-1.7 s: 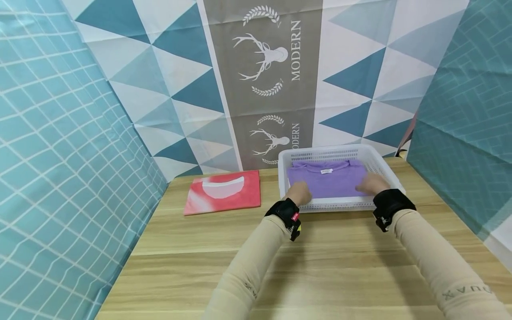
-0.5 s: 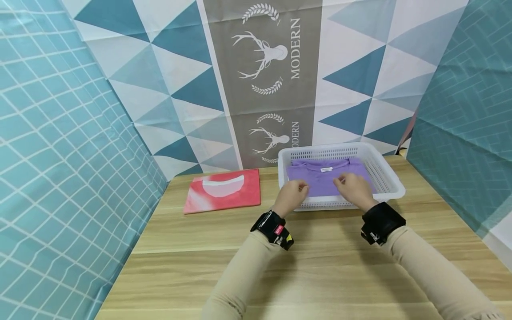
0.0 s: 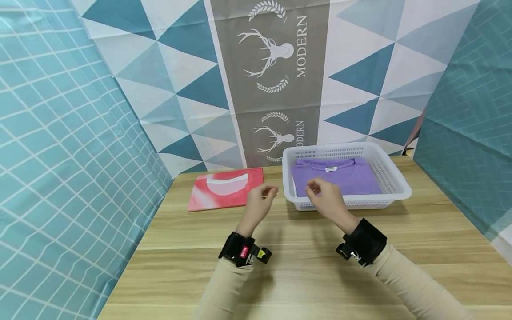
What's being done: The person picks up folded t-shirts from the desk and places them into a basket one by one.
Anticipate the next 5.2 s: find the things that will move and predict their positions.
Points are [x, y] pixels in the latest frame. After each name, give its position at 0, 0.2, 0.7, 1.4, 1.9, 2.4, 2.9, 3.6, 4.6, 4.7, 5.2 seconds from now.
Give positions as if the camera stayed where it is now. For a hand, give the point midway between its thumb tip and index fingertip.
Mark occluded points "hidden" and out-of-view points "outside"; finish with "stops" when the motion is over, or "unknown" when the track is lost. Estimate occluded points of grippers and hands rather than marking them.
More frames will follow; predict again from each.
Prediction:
folded pink and white t-shirt: [228, 189] [228, 189] [228, 189] [228, 189] [228, 189] [228, 192] [230, 210] [234, 229] [254, 251] [254, 251] [257, 253]
left hand: [272, 189] [253, 192] [212, 208] [183, 215] [184, 213] [186, 215] [186, 239] [184, 233] [204, 255] [204, 248] [209, 245]
right hand: [303, 189] [287, 197] [257, 209] [261, 203] [257, 204] [258, 210] [265, 231] [268, 238] [296, 254] [293, 246] [299, 238]

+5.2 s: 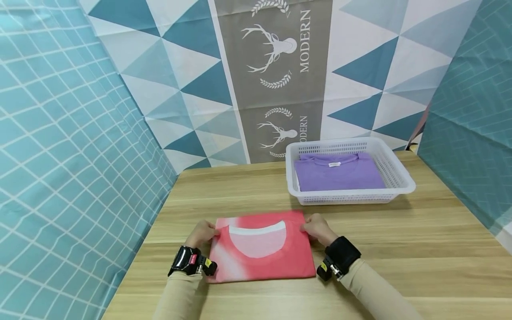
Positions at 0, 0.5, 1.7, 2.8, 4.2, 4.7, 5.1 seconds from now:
folded pink and white t-shirt: [261, 246] [296, 261] [306, 265] [307, 263] [305, 236] [305, 219] [310, 205]
left hand: [213, 239] [243, 250] [254, 251] [255, 244] [252, 227] [251, 212] [255, 195]
right hand: [303, 232] [336, 246] [343, 248] [349, 250] [353, 233] [354, 213] [362, 199]

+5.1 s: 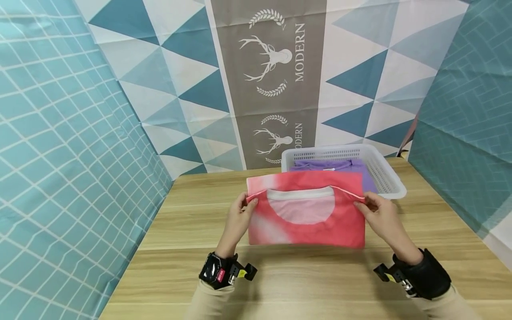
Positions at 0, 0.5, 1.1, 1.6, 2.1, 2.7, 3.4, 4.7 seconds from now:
folded pink and white t-shirt: [306, 210] [320, 181] [332, 165] [339, 156] [343, 162] [341, 168] [341, 169] [333, 178]
left hand: [252, 200] [265, 175] [279, 154] [288, 146] [294, 153] [295, 163] [295, 164] [304, 180]
right hand: [355, 203] [371, 171] [381, 151] [385, 139] [388, 150] [384, 160] [385, 162] unknown

